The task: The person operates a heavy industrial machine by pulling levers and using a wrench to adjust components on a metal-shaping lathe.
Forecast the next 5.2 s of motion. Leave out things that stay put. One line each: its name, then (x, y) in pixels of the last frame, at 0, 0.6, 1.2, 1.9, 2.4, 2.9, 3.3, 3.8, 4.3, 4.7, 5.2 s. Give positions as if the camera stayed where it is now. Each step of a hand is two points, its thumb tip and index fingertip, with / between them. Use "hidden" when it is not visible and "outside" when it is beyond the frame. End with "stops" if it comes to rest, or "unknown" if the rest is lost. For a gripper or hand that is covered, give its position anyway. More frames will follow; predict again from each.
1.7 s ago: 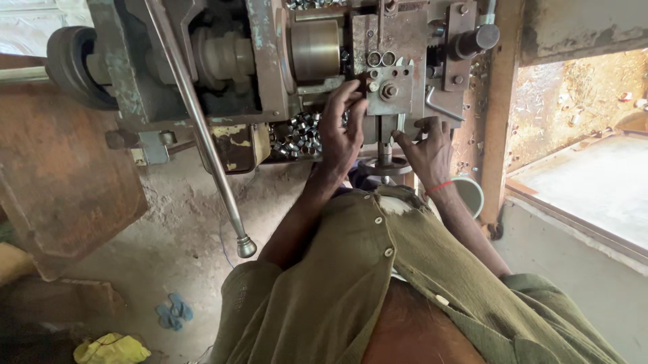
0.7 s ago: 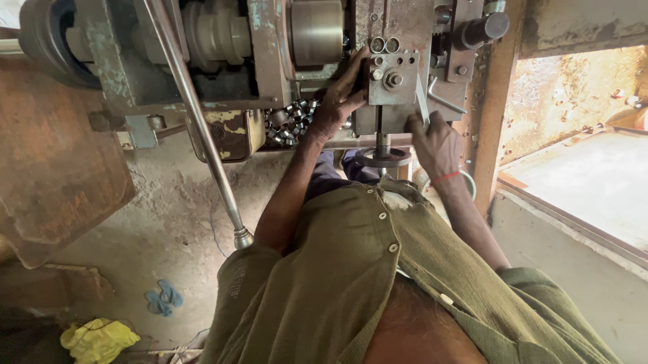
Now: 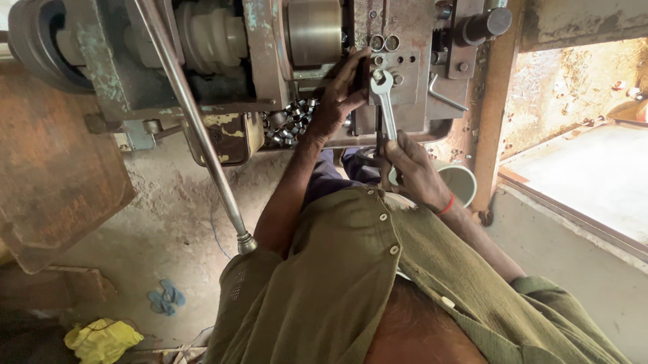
silver open-ended wrench: (389, 125) (380, 123) (358, 125) (347, 124) (466, 113) (439, 97) (480, 110) (415, 134) hidden hidden hidden
L-shaped hex key: (443, 98) (443, 98) (443, 98) (443, 98) (443, 98) (443, 98) (499, 107) hidden hidden hidden hidden
long steel lever with knob and red thread: (191, 111) (191, 111) (191, 111) (191, 111) (191, 111) (191, 111) (166, 125) (182, 99) (183, 109) (189, 114) (169, 87)
grey steel lever with round hub: (501, 4) (501, 4) (501, 4) (501, 4) (501, 4) (501, 4) (501, 4) (501, 4) (501, 4) outside (573, 24)
lathe slide with tool block: (395, 69) (395, 69) (395, 69) (395, 69) (395, 69) (395, 69) (395, 69) (395, 69) (395, 69) (395, 69) (385, 54)
left hand: (373, 96)/(368, 49) (372, 93)/(366, 48) (370, 98)/(366, 56) (365, 102)/(363, 56) (319, 142)/(315, 129) (175, 225)/(171, 210) (234, 200)/(180, 196) (252, 188)/(209, 177) (240, 197)/(219, 188) (242, 197)/(217, 189) (222, 187)/(197, 177)
right hand: (391, 144)/(386, 157) (377, 134)/(370, 152) (330, 128)/(335, 155) (314, 119)/(317, 147) (453, 128)/(452, 131) (433, 107)/(445, 100) (468, 116)/(469, 109) (420, 129)/(416, 124) outside outside (589, 40)/(608, 51)

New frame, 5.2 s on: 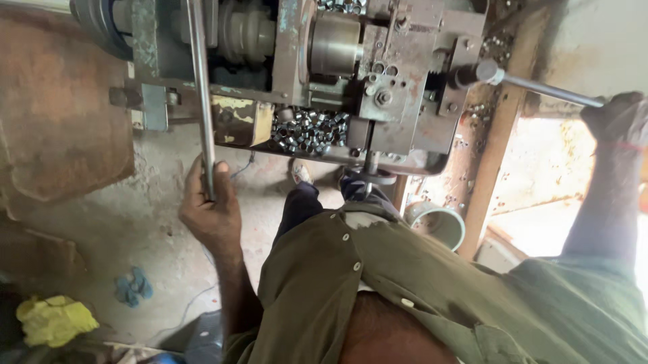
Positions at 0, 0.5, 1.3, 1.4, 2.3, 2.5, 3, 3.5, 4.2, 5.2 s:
long steel lever with knob and red thread: (200, 76) (205, 77) (175, 70) (174, 73) (117, 79) (117, 70) (110, 68) (107, 72) (107, 78) (108, 70)
grey steel lever with round hub: (560, 94) (497, 169) (470, 189) (477, 182) stops
dark metal handwheel: (370, 175) (370, 175) (370, 175) (370, 175) (371, 195) (372, 194) (370, 184) stops
lathe slide with tool block: (391, 88) (395, 107) (390, 110) (390, 110) (388, 133) (391, 134) (389, 125) stops
left hand: (223, 168)/(204, 155) (205, 212)/(177, 179) (118, 204)/(124, 187) (90, 202)/(120, 191) outside/(5, 179) (31, 154)/outside (37, 154)/outside (46, 151)/outside (14, 167)/outside (55, 149)/outside
right hand: (577, 112)/(593, 124) (500, 214)/(496, 220) (430, 228)/(436, 222) (422, 225)/(414, 220) (355, 193)/(358, 195) (352, 190)/(353, 192) (381, 198)/(380, 209) (379, 208)/(377, 215) (383, 199)/(382, 199) (338, 198)/(343, 190)

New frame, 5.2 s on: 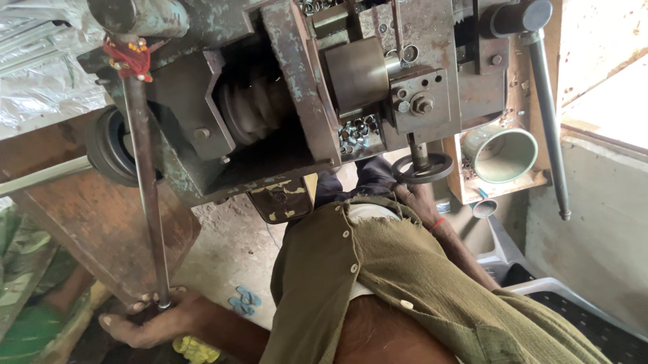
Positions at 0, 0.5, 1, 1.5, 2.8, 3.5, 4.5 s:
left hand: (159, 291)/(109, 320) (125, 316)/(105, 323) (115, 330)/(109, 310) (105, 324)/(108, 310) (113, 326)/(114, 310) (112, 321)/(120, 312) (111, 324)/(112, 314)
right hand: (394, 188)/(394, 172) (419, 176)/(408, 187) (463, 172)/(434, 175) (475, 167)/(437, 177) (484, 152)/(448, 165) (474, 146)/(459, 144) (404, 166)/(392, 175)

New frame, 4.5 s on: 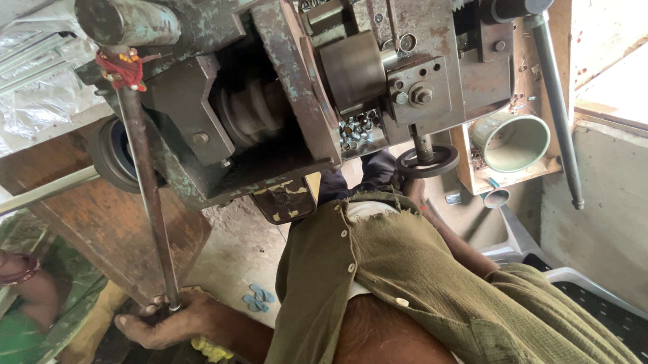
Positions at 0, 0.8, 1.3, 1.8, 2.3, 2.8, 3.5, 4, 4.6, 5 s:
left hand: (123, 321)/(123, 311) (122, 318)/(121, 307) (160, 290)/(132, 316) (157, 294)/(131, 313) (127, 319)/(128, 305) (163, 299)/(131, 313) (127, 322)/(126, 309) (155, 298)/(133, 318) (126, 321)/(124, 308) (132, 322)/(119, 312)
right hand: (410, 159)/(397, 170) (433, 174)/(417, 177) (452, 172)/(436, 175) (470, 169)/(452, 168) (482, 164)/(464, 170) (483, 158)/(465, 165) (486, 153)/(460, 162) (488, 149)/(459, 158) (411, 175)/(408, 171) (407, 186)/(402, 173)

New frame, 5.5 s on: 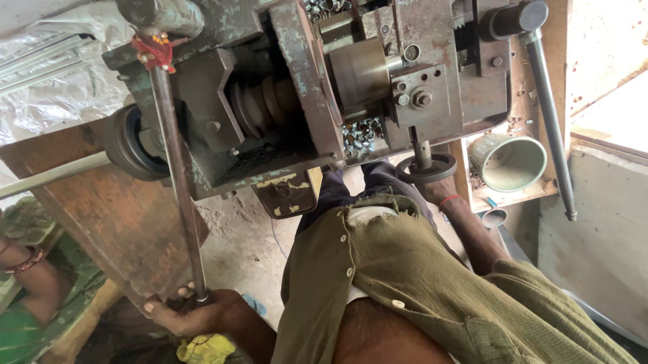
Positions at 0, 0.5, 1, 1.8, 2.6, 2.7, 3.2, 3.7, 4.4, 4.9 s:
long steel lever with knob and red thread: (179, 179) (162, 178) (161, 179) (162, 179) (159, 180) (162, 180) (157, 176) (167, 180) (160, 180) (160, 181)
left hand: (159, 308)/(149, 305) (172, 292)/(120, 311) (117, 314)/(130, 298) (151, 301)/(119, 318) (129, 317)/(122, 303) (124, 313)/(124, 299) (134, 314)/(119, 300) (132, 315)/(137, 302) (124, 316)/(120, 298) (126, 315)/(122, 301)
right hand: (412, 171)/(416, 168) (446, 183)/(437, 181) (453, 171)/(433, 187) (491, 160)/(465, 183) (489, 149)/(449, 169) (477, 158)/(445, 172) (442, 186)/(430, 189) (404, 178)/(406, 172) (460, 163)/(436, 180) (486, 161)/(462, 185)

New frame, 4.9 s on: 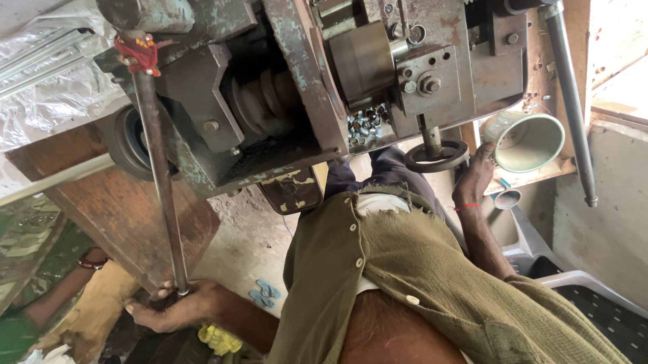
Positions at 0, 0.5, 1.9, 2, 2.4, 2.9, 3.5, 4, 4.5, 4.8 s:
left hand: (135, 310)/(130, 296) (128, 309)/(134, 295) (143, 313)/(150, 295) (131, 313)/(144, 298) (132, 309)/(132, 291) (127, 311)/(136, 297) (160, 285)/(133, 307) (137, 315)/(131, 291) (132, 313)/(135, 293) (170, 299)/(142, 304)
right hand: (497, 147)/(471, 172) (502, 141)/(470, 166) (421, 163)/(421, 159) (404, 173)/(407, 159) (411, 167)/(414, 161) (493, 146)/(467, 166) (498, 138)/(460, 159) (446, 158)/(438, 171) (424, 180)/(416, 185) (439, 160)/(439, 156)

